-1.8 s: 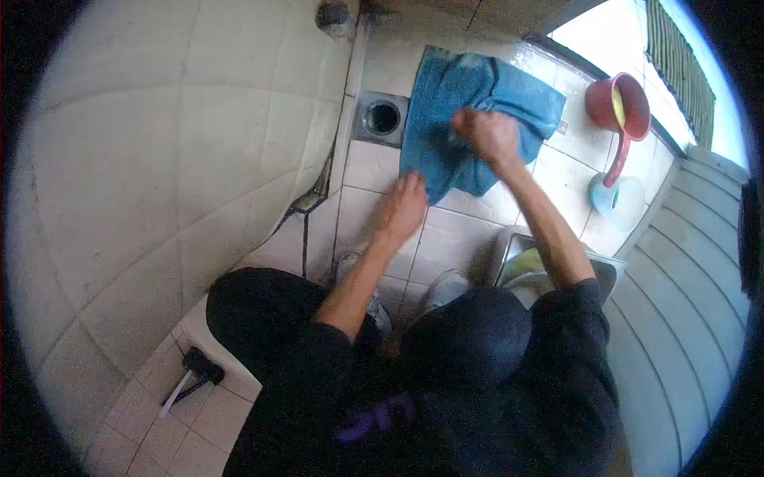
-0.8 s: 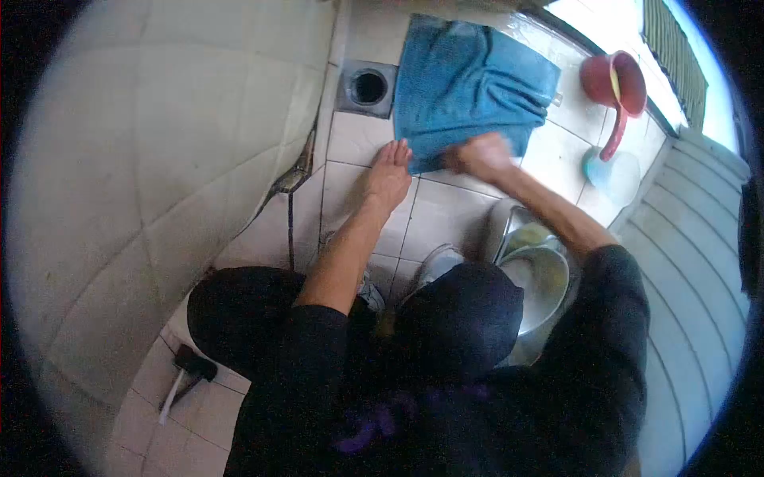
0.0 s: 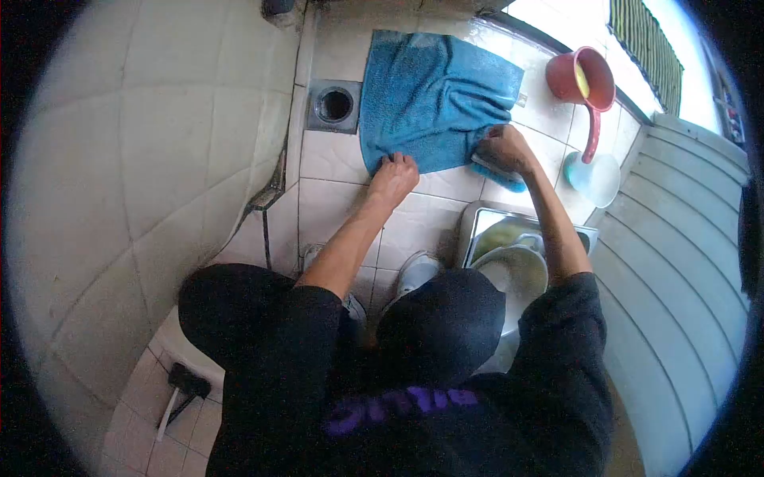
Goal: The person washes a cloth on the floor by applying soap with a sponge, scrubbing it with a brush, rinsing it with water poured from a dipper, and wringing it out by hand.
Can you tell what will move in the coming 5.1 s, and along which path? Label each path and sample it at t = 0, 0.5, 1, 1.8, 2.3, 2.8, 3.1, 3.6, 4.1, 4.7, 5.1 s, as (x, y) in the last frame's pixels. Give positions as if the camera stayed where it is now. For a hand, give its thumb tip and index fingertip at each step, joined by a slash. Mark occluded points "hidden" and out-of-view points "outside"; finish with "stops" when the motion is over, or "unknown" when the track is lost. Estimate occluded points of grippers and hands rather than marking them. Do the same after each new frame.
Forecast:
blue cloth: (437, 100) (429, 91) (433, 100) (433, 103) (434, 105) (440, 107) (437, 102) (434, 125) (429, 131) (434, 134) (428, 139)
blue-bristled scrub brush: (498, 172) (482, 165) (408, 173) (379, 155) (487, 134) (514, 117) (484, 163) (433, 181) (423, 168) (484, 63) (407, 59)
left hand: (403, 173)/(400, 171) (381, 162)/(379, 160) (374, 195)/(375, 172) (365, 206)/(369, 183) (366, 203)/(368, 180) (389, 202)/(383, 185) (449, 172)/(450, 163) (421, 211)/(420, 208) (412, 213)/(412, 211) stops
right hand: (479, 142)/(486, 140) (489, 134)/(490, 131) (396, 162)/(409, 151) (384, 149)/(395, 147) (473, 119)/(478, 121) (508, 104)/(521, 111) (482, 146)/(493, 149) (446, 173)/(453, 167) (445, 137)/(453, 139) (470, 67)/(480, 69) (405, 59)/(415, 60)

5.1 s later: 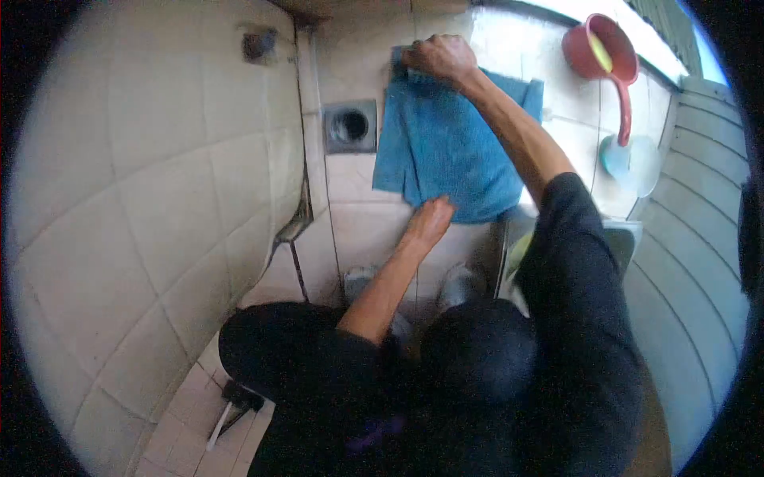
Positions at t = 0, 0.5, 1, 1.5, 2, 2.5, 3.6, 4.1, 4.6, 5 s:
blue cloth: (451, 145) (455, 130) (458, 129) (457, 130) (456, 129) (446, 122) (193, 66) (149, 377) (184, 465) (134, 434)
blue-bristled scrub brush: (412, 64) (465, 31) (430, 103) stops
red plastic dipper: (599, 51) (599, 51) (599, 51) (575, 55) (569, 58) (557, 45) hidden hidden hidden hidden
yellow sponge: (599, 51) (599, 51) (599, 51) (561, 45) (661, 164) (640, 165) stops
left hand: (442, 222)/(444, 218) (446, 216)/(447, 210) (446, 215)/(448, 210) (445, 216)/(447, 213) (447, 217)/(448, 211) (433, 193)/(428, 183) (126, 26)/(222, 21) (99, 431)/(104, 389) (133, 426)/(139, 413) (168, 473)/(182, 466)
right hand: (408, 67)/(420, 64) (449, 25)/(467, 30) (597, 62)/(604, 57) (565, 42)/(562, 34) (673, 165)/(679, 144) (569, 88)/(564, 100) unknown

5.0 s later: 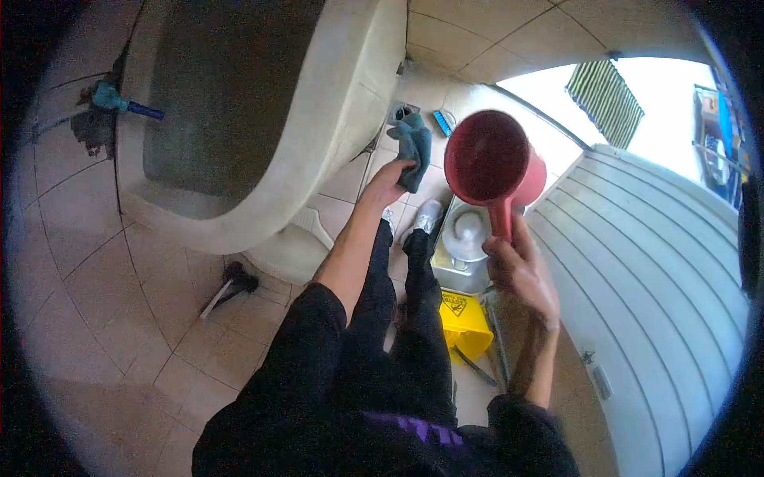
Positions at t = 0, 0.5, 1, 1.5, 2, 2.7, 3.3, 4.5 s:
blue cloth: (412, 149) (427, 164) (431, 133) (421, 140) (399, 164) (420, 150) (435, 141) (435, 132)
red plastic dipper: (493, 161) (506, 188) (512, 173) (288, 33) (224, 115) (460, 179) (504, 184) (411, 95)
left hand: (413, 159)/(417, 158) (427, 153)/(426, 159) (430, 152)/(430, 138) (412, 149)/(406, 144) (391, 146)/(400, 146) (399, 142)/(399, 140) (434, 152)/(439, 140) (411, 141)/(409, 127)
right hand: (491, 240)/(493, 228) (472, 246)/(483, 244) (465, 252)/(474, 246) (325, 180)/(326, 156) (207, 179)/(209, 177) (456, 320)/(469, 303) (466, 248)/(475, 249) (402, 264)/(419, 248)

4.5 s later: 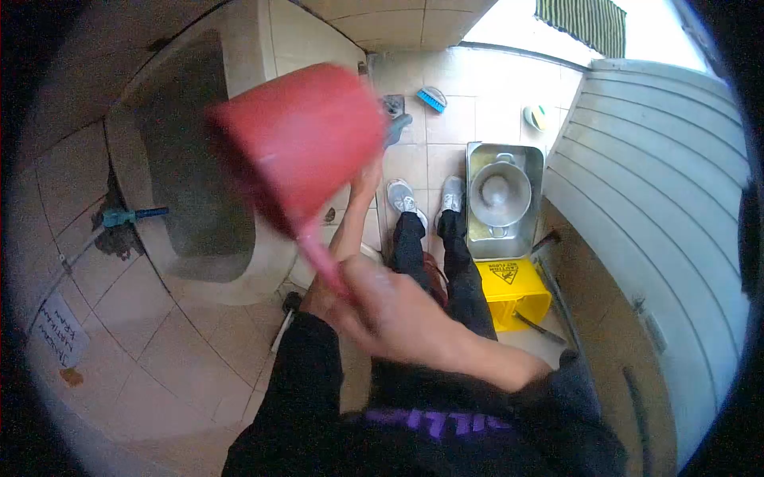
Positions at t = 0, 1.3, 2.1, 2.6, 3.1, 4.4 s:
blue cloth: (396, 128) (416, 154) (409, 177) (391, 143) (410, 125) (440, 121)
red plastic dipper: (301, 143) (195, 221) stops
left hand: (376, 147)/(370, 134) (437, 208)/(442, 192) (408, 234)/(402, 236) (407, 173)/(393, 146) (415, 140)/(413, 119) (419, 107)/(416, 97)
right hand: (335, 301)/(349, 282) (390, 165)/(391, 134) (404, 178)/(394, 150) (410, 153)/(407, 146) (442, 134)/(435, 106) (438, 126)/(434, 135)

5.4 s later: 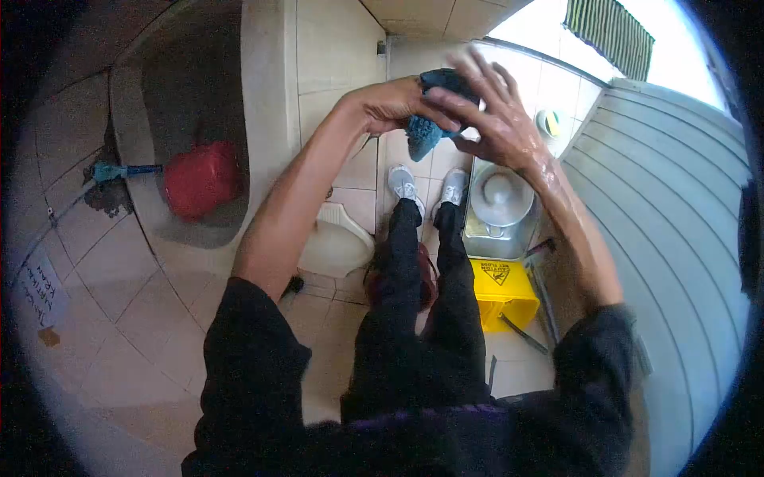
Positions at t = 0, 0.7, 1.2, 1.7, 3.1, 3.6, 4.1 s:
blue cloth: (434, 107) (441, 106) (429, 92) (443, 115) (397, 123) (375, 170) (357, 211)
red plastic dipper: (202, 179) (202, 179) (202, 179) (202, 179) (202, 179) (202, 179) (243, 114)
left hand: (459, 124)/(466, 108) (432, 126)/(426, 104) (423, 117)/(420, 111) (455, 137)/(444, 131) (409, 146)/(382, 121) (393, 188)/(370, 173) (361, 219)/(343, 198)
right hand: (463, 126)/(447, 76) (449, 118)/(446, 106) (451, 107)/(440, 78) (460, 114)/(448, 89) (495, 65)/(469, 59) (196, 185)/(186, 156) (233, 74)/(224, 73)

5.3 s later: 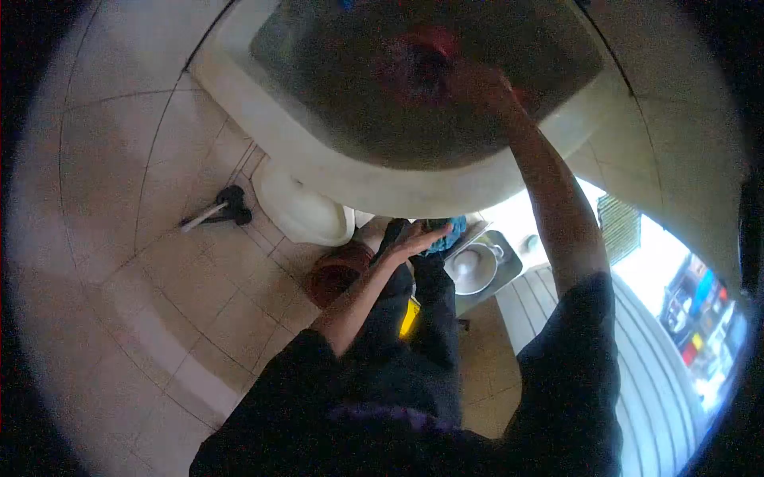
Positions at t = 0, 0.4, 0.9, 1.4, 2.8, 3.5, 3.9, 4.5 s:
blue cloth: (444, 234) (471, 230) (527, 220) (543, 198) (530, 198) (546, 215) (552, 196) (546, 224)
red plastic dipper: (418, 67) (545, 116) (551, 285) (548, 269) (592, 267) (602, 272) (636, 279) (598, 206)
left hand: (453, 230)/(438, 207) (475, 223)/(468, 208) (533, 232)/(517, 210) (536, 207)/(538, 196) (540, 197)/(533, 197) (543, 211)/(557, 210) (551, 179)/(556, 182) (560, 206)/(554, 209)
right hand: (444, 68)/(453, 61) (603, 195)/(577, 195) (537, 335)/(539, 319) (526, 301)/(527, 296) (559, 297)/(563, 298) (553, 307)/(562, 306) (582, 316)/(592, 313) (581, 269)/(586, 254)

